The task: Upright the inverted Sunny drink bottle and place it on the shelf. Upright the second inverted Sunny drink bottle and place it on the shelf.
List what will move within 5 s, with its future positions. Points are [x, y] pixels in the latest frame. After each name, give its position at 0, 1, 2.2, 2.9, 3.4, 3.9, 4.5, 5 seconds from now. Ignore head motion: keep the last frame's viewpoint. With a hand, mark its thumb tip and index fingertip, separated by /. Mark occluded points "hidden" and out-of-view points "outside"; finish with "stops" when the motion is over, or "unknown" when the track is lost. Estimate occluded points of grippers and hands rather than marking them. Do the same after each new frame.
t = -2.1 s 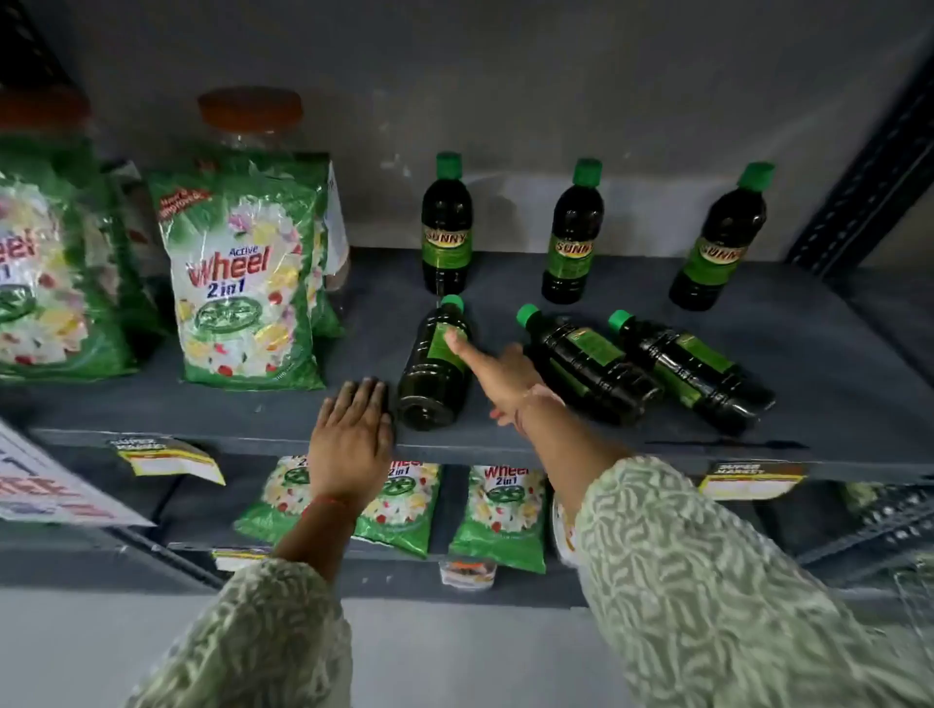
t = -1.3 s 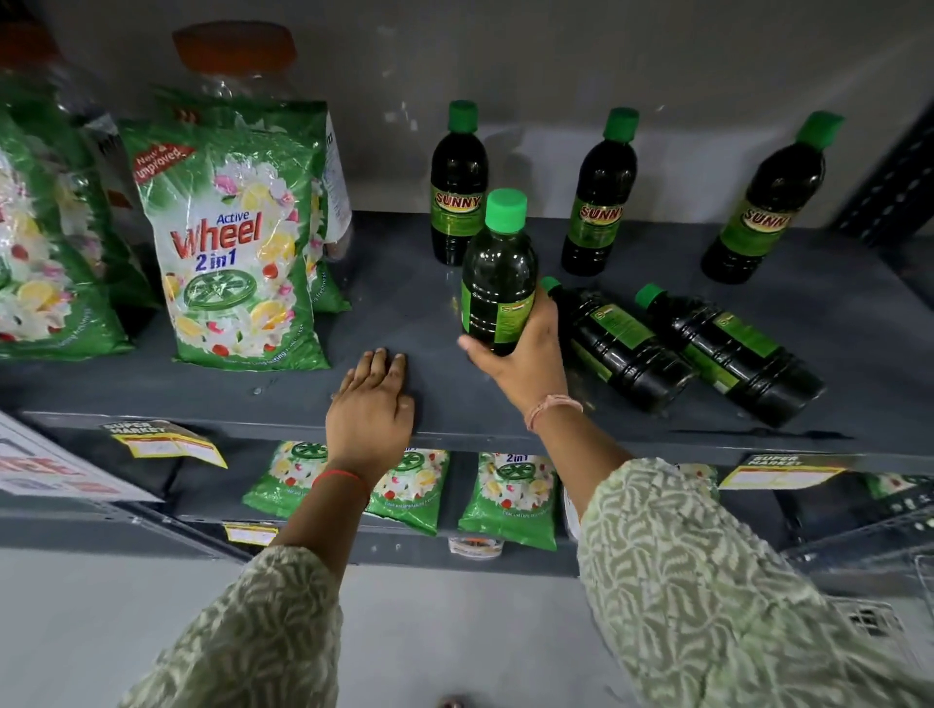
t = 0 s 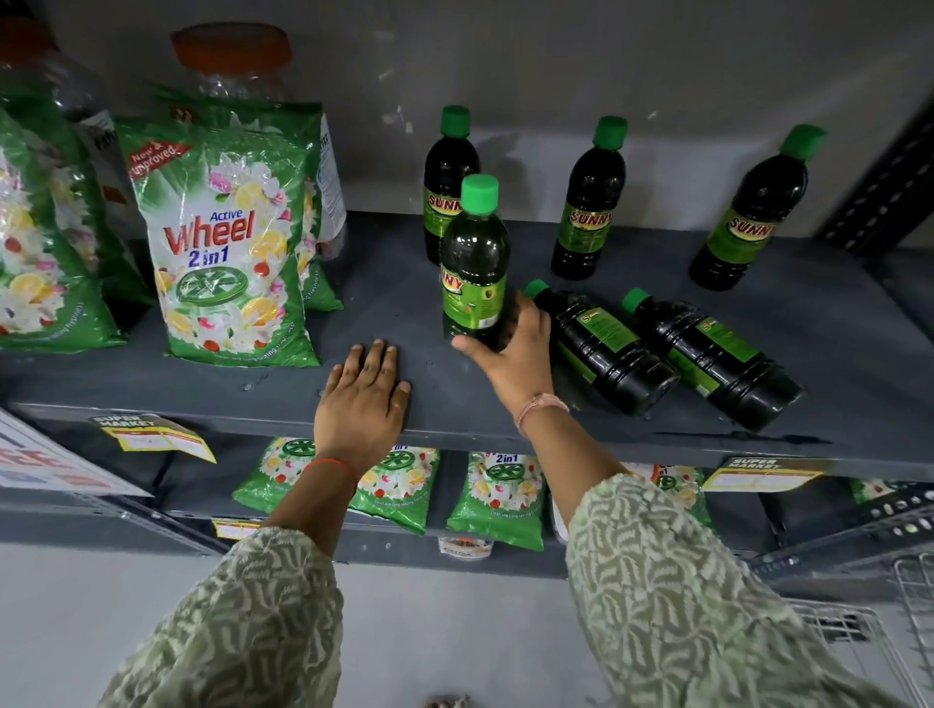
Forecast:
dark Sunny bottle with green cap: [474, 267] [478, 273] [494, 340] stops
dark Sunny bottle with green cap: [601, 349] [601, 349] [601, 349] [584, 342] [615, 300] [611, 297] [606, 299] [603, 294]
left hand: [405, 381]/[390, 341] [404, 381]/[390, 341] [401, 380]/[389, 342] [423, 372]/[411, 335] stops
right hand: [445, 336]/[504, 298] [439, 348]/[505, 295] [463, 420]/[508, 380] [555, 360]/[596, 324] [568, 331]/[656, 299] [560, 356]/[633, 312] [604, 365]/[629, 317] [594, 365]/[626, 320]

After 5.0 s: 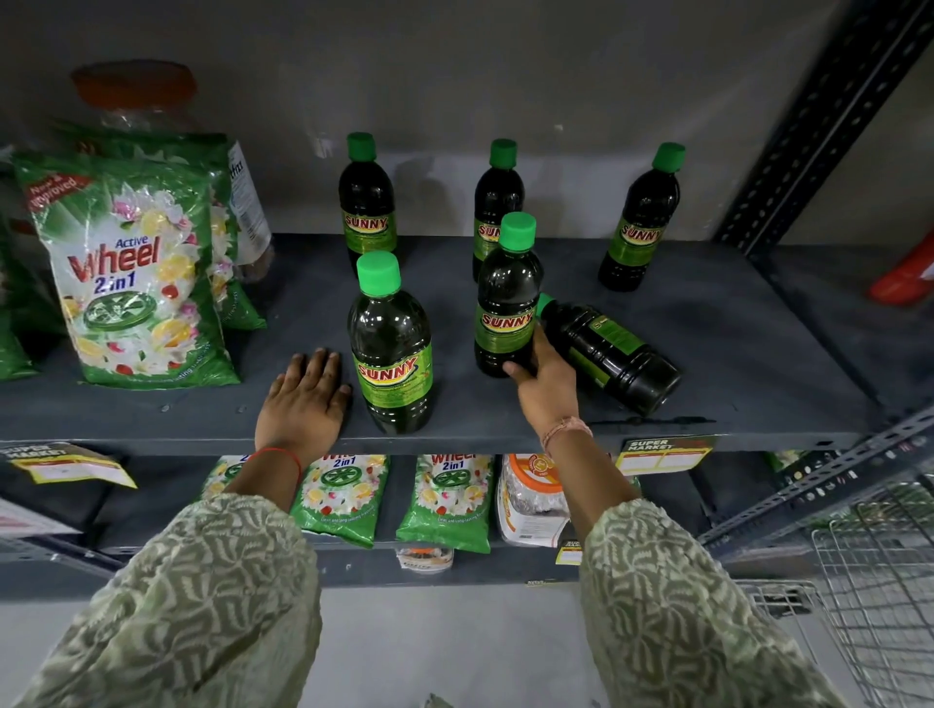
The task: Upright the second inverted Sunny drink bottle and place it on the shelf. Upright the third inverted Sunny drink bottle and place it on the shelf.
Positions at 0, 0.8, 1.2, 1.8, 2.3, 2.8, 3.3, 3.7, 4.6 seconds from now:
dark Sunny bottle with green cap: [508, 299] [514, 348] stops
dark Sunny bottle with green cap: [610, 355] [610, 355] [610, 355] [621, 280] [612, 289] [607, 296] [599, 292] [599, 296] [623, 349]
left hand: [343, 385]/[332, 348] [343, 382]/[332, 349] [345, 389]/[340, 354] [346, 394]/[343, 359] stops
right hand: [505, 365]/[534, 322] [476, 416]/[525, 386] [562, 365]/[629, 331] [570, 321]/[645, 301] [559, 336]/[646, 306] [569, 346]/[641, 319] [554, 352]/[638, 321] [558, 357]/[618, 322] [571, 421]/[628, 382]

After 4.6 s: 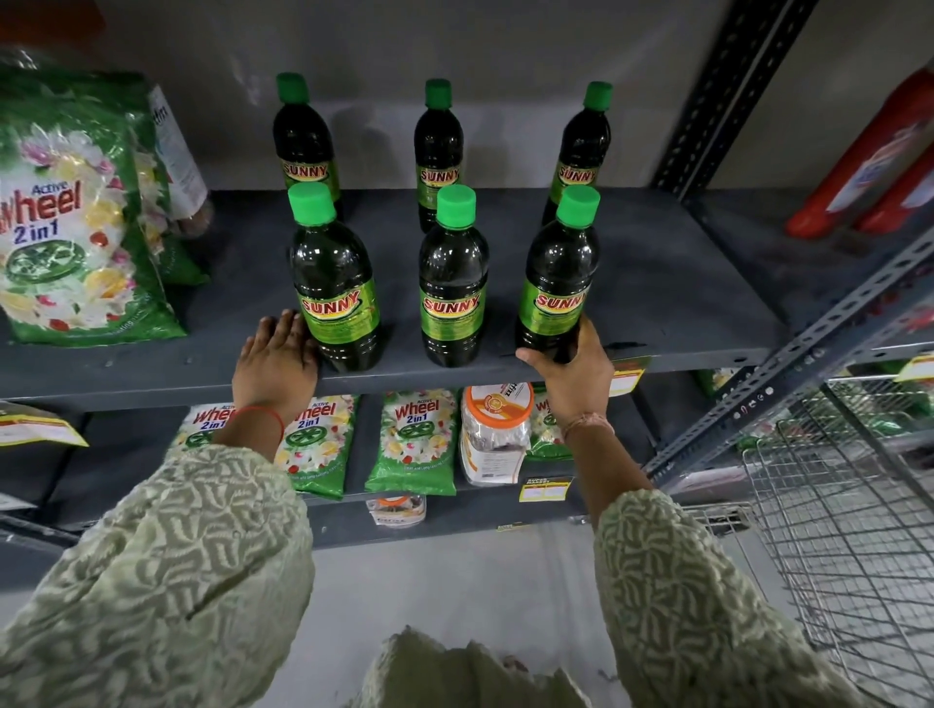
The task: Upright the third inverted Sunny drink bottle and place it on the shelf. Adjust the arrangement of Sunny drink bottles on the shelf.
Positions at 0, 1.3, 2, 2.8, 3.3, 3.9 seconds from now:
dark Sunny bottle with green cap: [333, 285] [333, 285] [333, 285] [274, 289] stops
dark Sunny bottle with green cap: [452, 282] [480, 283] [480, 281] [467, 281] stops
dark Sunny bottle with green cap: [559, 280] [651, 276] [662, 276] stops
left hand: [306, 337]/[298, 308] [510, 353]/[467, 323] [453, 368]/[382, 355] [330, 358]/[281, 347] [316, 372]/[273, 341] [316, 370]/[275, 342]
right hand: [515, 351]/[566, 313] [615, 348]/[644, 315] [588, 384]/[619, 348] [448, 361]/[478, 311] stops

